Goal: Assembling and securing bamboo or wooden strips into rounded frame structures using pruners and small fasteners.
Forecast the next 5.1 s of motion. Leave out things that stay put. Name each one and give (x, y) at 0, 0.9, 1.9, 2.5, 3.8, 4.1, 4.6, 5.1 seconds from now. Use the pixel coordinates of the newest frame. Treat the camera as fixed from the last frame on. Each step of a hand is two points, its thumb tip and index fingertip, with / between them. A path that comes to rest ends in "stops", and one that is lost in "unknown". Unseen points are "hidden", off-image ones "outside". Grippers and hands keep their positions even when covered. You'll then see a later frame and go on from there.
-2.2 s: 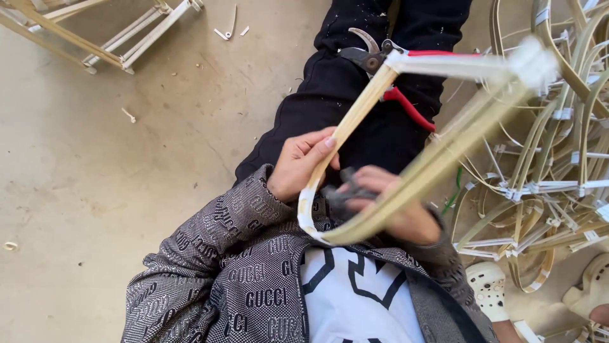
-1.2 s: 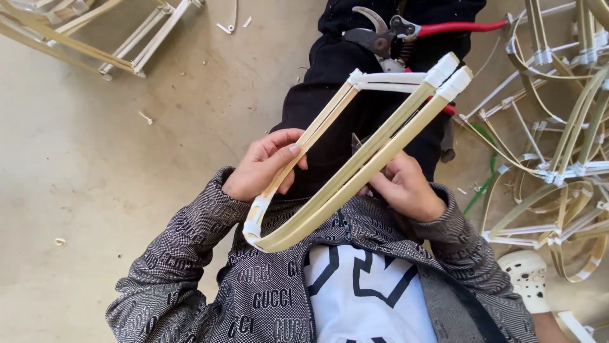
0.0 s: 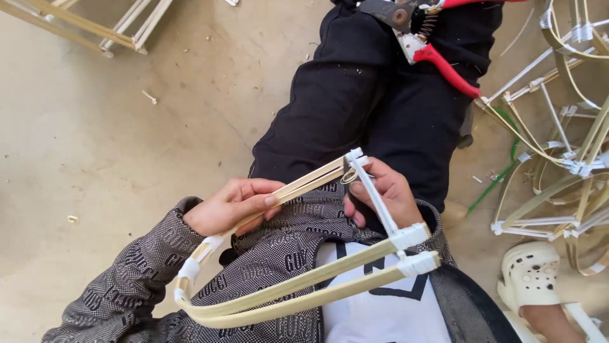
U-shaped bamboo frame with white crossbar: (309, 243) (330, 260) (320, 269) (322, 272) (215, 34) (355, 17) (361, 74) (378, 115)
knife with wooden handle: (354, 181) (360, 184) (359, 191) (362, 195) outside (446, 128) (395, 185) (401, 167)
left hand: (276, 199)/(296, 194) (276, 210)/(299, 199) (271, 221)/(295, 208) (272, 218)/(296, 208) (297, 95)/(327, 87) (265, 60)/(291, 36) (302, 92)/(326, 87) (305, 90)/(331, 91)
right hand: (356, 186)/(348, 173) (359, 190)/(353, 185) (357, 200)/(352, 184) (365, 201)/(353, 188) outside (427, 49)/(414, 39) (345, 119)/(334, 72) (352, 106)/(340, 74)

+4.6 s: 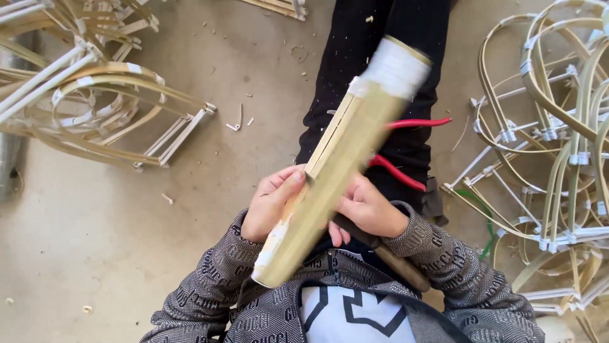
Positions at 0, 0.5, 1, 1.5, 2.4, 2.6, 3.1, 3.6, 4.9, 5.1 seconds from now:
U-shaped bamboo frame with white crossbar: (338, 162) (354, 189) (348, 186) (353, 186) (353, 209) (343, 181) (349, 171) (358, 184) (276, 207) (277, 237)
red-handled pruning shears: (390, 148) (390, 148) (390, 148) (390, 148) (390, 148) (390, 148) (390, 148) (390, 148) (390, 148) (389, 105)
knife with wooden handle: (371, 240) (376, 228) (375, 226) (363, 239) (369, 223) (371, 213) (367, 222) stops
left hand: (297, 177)/(315, 172) (298, 176)/(318, 174) (294, 179)/(314, 178) (294, 174)/(316, 178) (290, 181)/(306, 189) (260, 167)/(278, 169) (293, 229)/(276, 199) (306, 253)/(293, 224) (298, 170)/(312, 144) (306, 161)/(319, 148)
right hand: (328, 194)/(319, 162) (334, 184)/(324, 162) (336, 184)/(326, 157) (321, 202)/(312, 169) (337, 181)/(323, 147) (341, 181)/(336, 148) (352, 163)/(341, 143) (354, 161)/(344, 147) (373, 139)/(376, 85) (390, 139)/(400, 89)

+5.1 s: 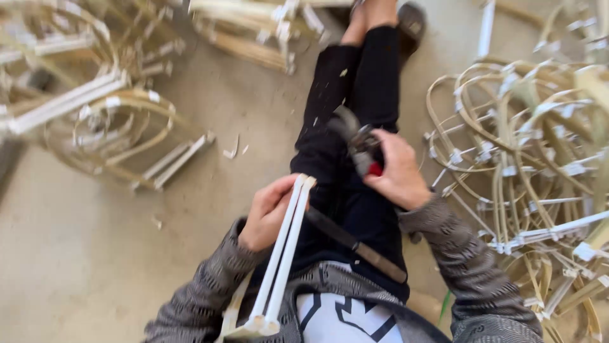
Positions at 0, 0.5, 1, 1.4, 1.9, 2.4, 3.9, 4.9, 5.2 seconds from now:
U-shaped bamboo frame with white crossbar: (271, 267) (292, 288) (281, 265) (244, 225) (341, 166) hidden hidden hidden hidden
U-shaped bamboo frame with white crossbar: (124, 141) (124, 141) (124, 141) (124, 141) (124, 141) (124, 141) (274, 255) (273, 298) (283, 296)
red-handled pruning shears: (364, 148) (351, 208) (383, 182) (345, 183) (337, 185) (337, 185) (337, 185) (342, 215) (342, 214)
left hand: (297, 194)/(308, 183) (315, 211)/(326, 200) (301, 201)/(313, 190) (269, 166)/(279, 151) (258, 157)/(258, 140) (189, 134)/(193, 121) (287, 189)/(297, 174) (307, 216)/(318, 205) (308, 217)/(318, 207)
right hand: (367, 176)/(372, 135) (368, 197)/(371, 172) (372, 200)/(374, 161) (344, 207)/(348, 158) (382, 206)/(375, 191) (497, 207)/(490, 191) (341, 211)/(345, 164) (342, 229)/(337, 214) (343, 228)/(338, 214)

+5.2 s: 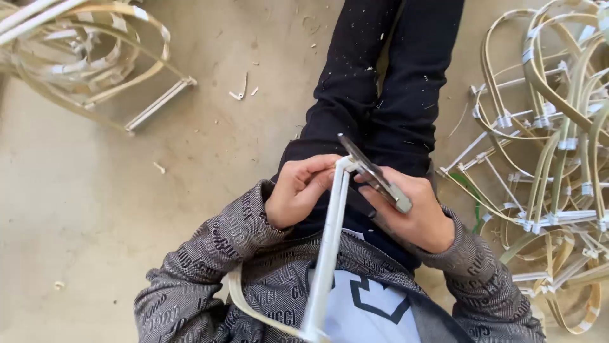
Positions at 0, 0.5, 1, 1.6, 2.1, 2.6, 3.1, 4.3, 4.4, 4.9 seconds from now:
U-shaped bamboo frame with white crossbar: (300, 257) (301, 260) (297, 257) (300, 241) (305, 240) (295, 221) (331, 142) (298, 263) (299, 272) (302, 277)
red-handled pruning shears: (378, 176) (377, 182) (378, 184) (373, 175) (382, 173) (374, 151) (425, 118) (367, 126) stops
left hand: (334, 174)/(348, 162) (334, 176)/(348, 167) (334, 172)/(348, 162) (334, 165)/(349, 144) (336, 168)/(353, 148) (329, 151)/(344, 135) (278, 166)/(276, 105) (337, 194)/(348, 187) (340, 201)/(349, 198) (345, 210)/(352, 206)
right hand: (375, 192)/(372, 175) (377, 193)/(373, 174) (374, 191)/(370, 173) (376, 198)/(387, 143) (379, 184)/(390, 133) (375, 155)/(379, 134) (379, 146)/(393, 107) (367, 188)/(368, 164) (363, 203)/(365, 193) (361, 216)/(363, 212)

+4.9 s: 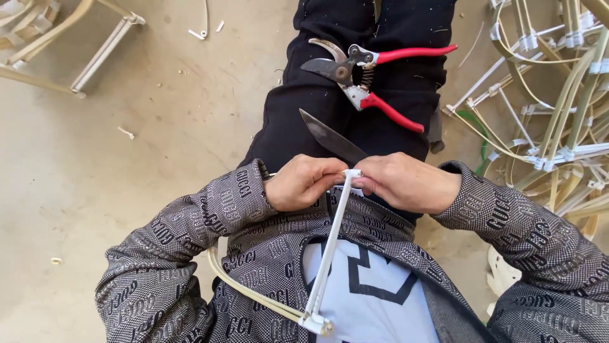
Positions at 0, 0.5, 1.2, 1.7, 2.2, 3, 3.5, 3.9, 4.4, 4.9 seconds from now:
U-shaped bamboo frame with white crossbar: (295, 257) (269, 213) (285, 220) (284, 223) (278, 187) (305, 77) (299, 78) (283, 85) (295, 90) (344, 117)
red-handled pruning shears: (360, 76) (360, 76) (366, 140) (371, 137) (416, 65) (390, 100) stops
left hand: (340, 180)/(348, 175) (311, 136)/(327, 113) (319, 131)/(334, 110) (321, 134)/(337, 114) (292, 96)/(306, 66) (324, 142)/(332, 106) (330, 154)/(340, 130) (335, 169)/(347, 150) (334, 171)/(347, 153) (259, 117)/(246, 59)
right hand: (357, 186)/(360, 180) (359, 129)/(372, 52) (369, 165)/(374, 103) (366, 145)/(374, 97) (387, 82)/(416, 53) (361, 133)/(366, 104) (364, 148)/(365, 124) (366, 165)/(371, 145) (372, 162)/(366, 149) (598, 114)/(563, 111)

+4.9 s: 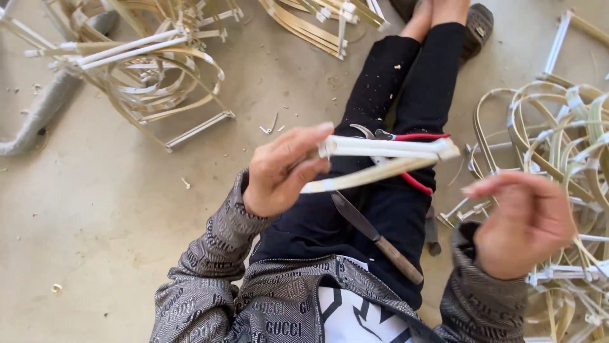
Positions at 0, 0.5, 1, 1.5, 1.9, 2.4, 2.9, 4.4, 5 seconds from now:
U-shaped bamboo frame with white crossbar: (371, 162) (324, 221) (321, 243) (318, 220) (346, 128) (383, 156) (305, 190) (416, 219) (420, 221)
gray sanding cloth: (432, 232) hidden hidden hidden hidden hidden hidden (406, 157) (371, 194)
left hand: (322, 159)/(329, 126) (356, 151)/(376, 126) (370, 174)/(386, 157) (361, 163)/(375, 147) (285, 109)/(275, 85) (335, 182)/(339, 135) (352, 182)/(362, 173) (349, 187)/(361, 180) (349, 191)/(362, 186)
right hand: (509, 181)/(494, 182) (389, 172)/(403, 151) (380, 178)/(398, 160) (380, 173)/(392, 146) (423, 161)/(406, 139) (393, 166)/(390, 147) (413, 177)/(424, 147) (394, 152)/(402, 146) (374, 181)/(379, 177)

